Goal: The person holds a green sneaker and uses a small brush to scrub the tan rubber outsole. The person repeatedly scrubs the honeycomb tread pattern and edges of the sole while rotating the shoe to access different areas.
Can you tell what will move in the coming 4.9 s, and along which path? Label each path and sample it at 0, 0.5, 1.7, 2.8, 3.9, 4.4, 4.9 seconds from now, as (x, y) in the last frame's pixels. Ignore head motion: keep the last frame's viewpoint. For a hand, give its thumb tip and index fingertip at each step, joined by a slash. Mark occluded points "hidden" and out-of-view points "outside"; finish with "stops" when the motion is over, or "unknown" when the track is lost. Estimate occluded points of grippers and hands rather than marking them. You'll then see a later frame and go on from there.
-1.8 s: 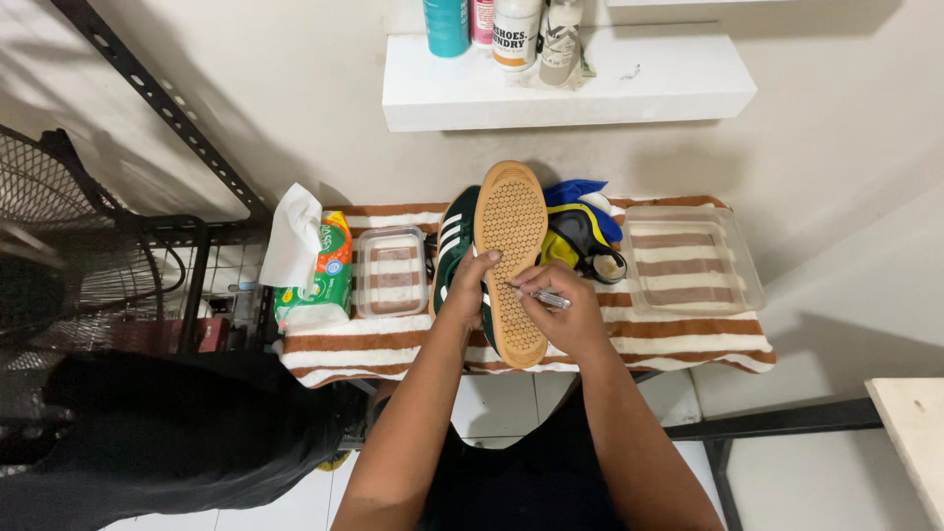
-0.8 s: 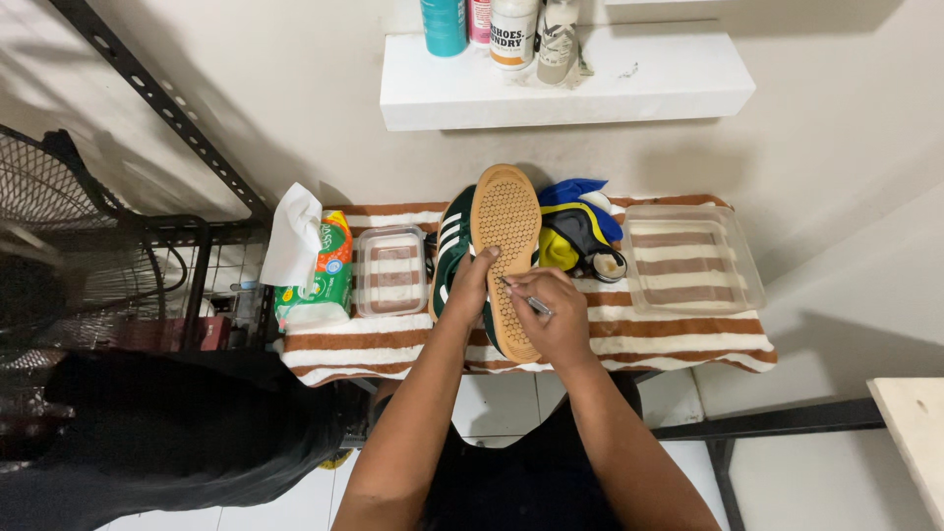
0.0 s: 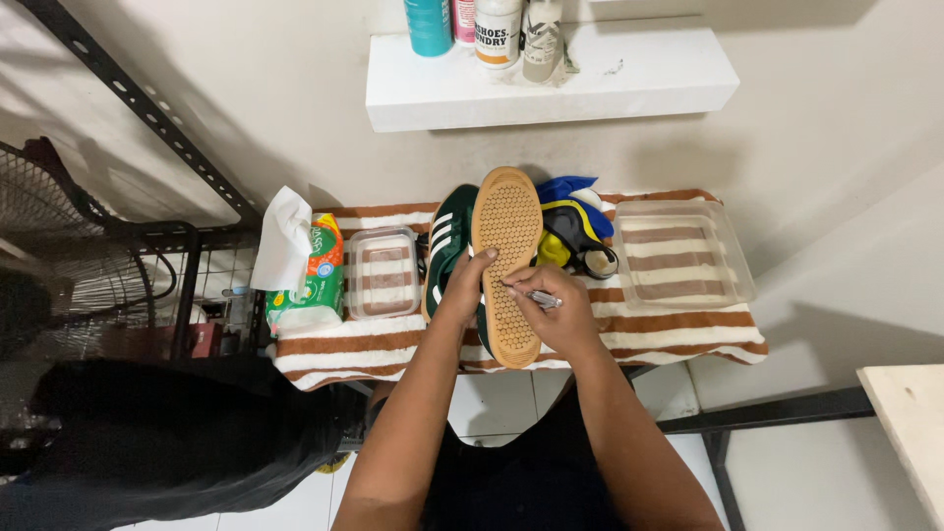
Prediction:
small pen-like cleaning brush: (537, 295) (533, 292) (532, 307) (535, 306) (521, 325) (543, 309) (535, 308)
left hand: (501, 242)/(503, 237) (493, 238)/(501, 230) (473, 229)/(485, 223) (477, 225)/(493, 233) (486, 233)/(493, 230) stops
right hand: (510, 287)/(519, 289) (508, 284)/(517, 287) (511, 307)/(515, 305) (512, 299)/(514, 302) (498, 305)/(506, 315) (516, 303)/(524, 303) (513, 307)/(517, 308)

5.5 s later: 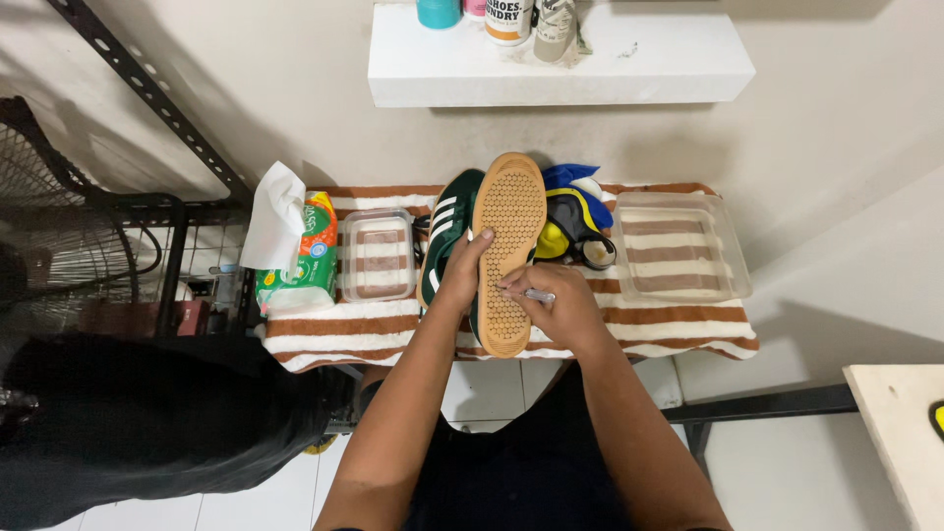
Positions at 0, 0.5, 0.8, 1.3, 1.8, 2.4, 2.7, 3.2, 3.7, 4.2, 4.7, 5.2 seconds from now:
small pen-like cleaning brush: (529, 292) (534, 296) (536, 289) (524, 294) (541, 295) (530, 295) (525, 301) (529, 288) (540, 282) (534, 287) (535, 283) (547, 282)
right hand: (509, 291)/(512, 293) (507, 293)/(511, 295) (511, 290)/(514, 290) (496, 290)/(503, 292) (511, 283)/(517, 290) (509, 290)/(513, 291) (505, 290)/(509, 296) (504, 285)/(510, 285) (509, 284)/(520, 282) (505, 282)/(517, 283) (507, 290)/(517, 287) (518, 281)/(531, 281)

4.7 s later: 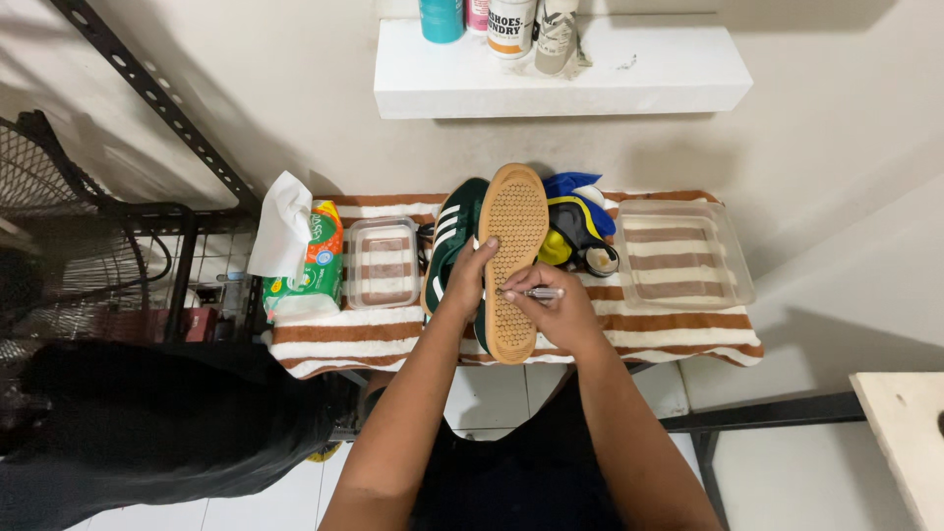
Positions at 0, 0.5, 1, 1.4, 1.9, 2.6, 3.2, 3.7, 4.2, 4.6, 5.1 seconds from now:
green sneaker with tan rubber sole: (510, 263) (511, 261) (508, 261) (508, 261) (508, 259) (503, 261) (501, 259) (501, 260) (500, 268) (493, 264) (489, 265)
small pen-like cleaning brush: (535, 292) (548, 291) (537, 292) (533, 295) (538, 291) (526, 290) (544, 274) (561, 276) (569, 285) (601, 249) (569, 276)
left hand: (498, 233)/(498, 224) (496, 230)/(499, 222) (491, 233)/(500, 223) (492, 233)/(501, 223) (492, 233)/(500, 222) (490, 232)/(494, 225) (487, 227)/(495, 220) (477, 232)/(498, 231) (473, 237)/(497, 232) (459, 234)/(485, 227) (457, 248)/(478, 236)
right hand: (508, 298)/(518, 296) (519, 290)/(532, 289) (510, 287)/(521, 287) (508, 292)/(515, 292) (509, 286)/(519, 285) (499, 283)/(505, 285) (511, 279)/(520, 276) (528, 274)/(541, 271) (537, 280)/(547, 279) (581, 256)/(582, 258) (541, 266)/(554, 265)

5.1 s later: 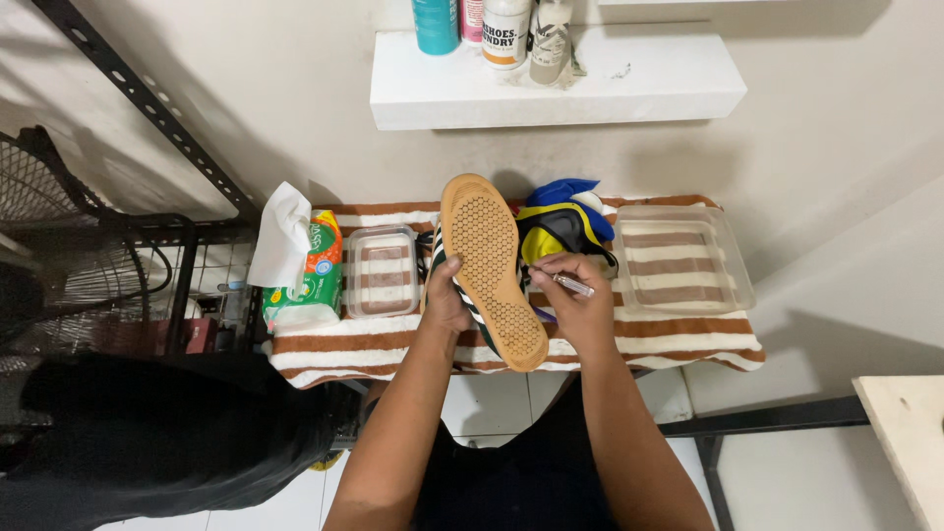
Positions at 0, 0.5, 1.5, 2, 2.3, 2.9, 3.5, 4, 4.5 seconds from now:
small pen-like cleaning brush: (566, 282) (549, 286) (536, 288) (533, 293) (525, 296) (527, 290) (536, 299) (524, 299) (509, 320)
left hand: (454, 255)/(476, 242) (458, 263)/(482, 242) (459, 263)/(486, 240) (461, 264)/(490, 240) (463, 264)/(495, 243) (479, 259)/(499, 256) (474, 254)/(499, 248) stops
right hand: (538, 273)/(551, 271) (519, 273)/(530, 276) (510, 279)/(514, 281) (505, 280)/(511, 284) (500, 283)/(505, 287) (502, 287)/(507, 289) (507, 292)/(516, 295) (500, 294)/(509, 296) (491, 301)/(498, 309)

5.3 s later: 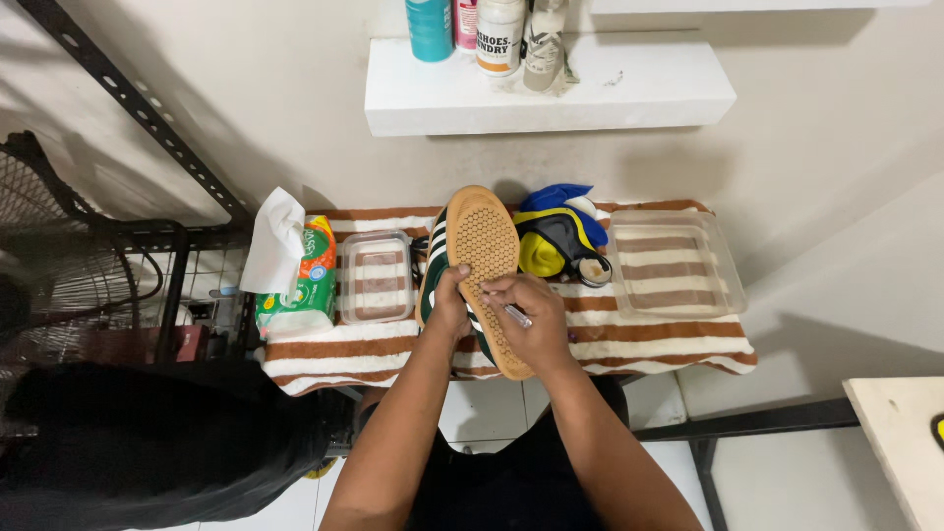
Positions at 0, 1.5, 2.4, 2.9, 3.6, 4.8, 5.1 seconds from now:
small pen-like cleaning brush: (512, 310) (516, 276) (521, 252) (512, 266) (514, 254) (531, 253) (570, 255)
left hand: (465, 258)/(479, 264) (452, 242)/(491, 238) (451, 238)/(488, 237) (451, 238)/(486, 235) (455, 241)/(488, 237) (453, 242)/(486, 241) (441, 242)/(481, 241)
right hand: (482, 298)/(492, 305) (489, 262)/(498, 264) (494, 263)/(504, 262) (484, 263)/(496, 263) (485, 247)/(496, 250) (495, 258)/(509, 256) (535, 248)/(549, 250)

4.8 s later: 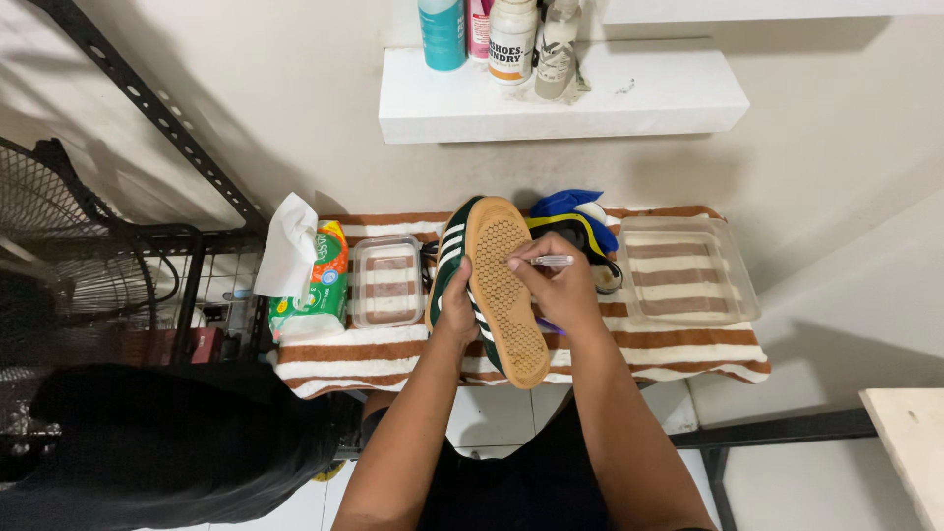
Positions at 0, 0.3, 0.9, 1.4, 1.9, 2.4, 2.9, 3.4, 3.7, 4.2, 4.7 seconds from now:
green sneaker with tan rubber sole: (500, 291) (500, 294) (473, 278) (464, 275) (461, 276) (460, 275) (461, 276) (459, 277) (460, 275) stops
small pen-like cleaning brush: (544, 260) (583, 262) (583, 290) (572, 312) (568, 316) (559, 315) (561, 317) (545, 328) (541, 323) (540, 328) (559, 327)
left hand: (466, 249)/(498, 248) (454, 249)/(493, 248) (406, 247)/(450, 226) (415, 254)/(434, 227) (419, 263)/(427, 236) (421, 262)/(430, 237) (422, 265)/(426, 237) stops
right hand: (508, 265)/(522, 263) (548, 255)/(563, 257) (547, 287)/(562, 285) (542, 308)/(551, 306) (540, 307)/(545, 305) (538, 309)/(542, 311) (535, 306)/(542, 309) (527, 307)/(538, 317) (526, 302)/(531, 310) (532, 298)/(534, 311) (541, 300)/(547, 312)

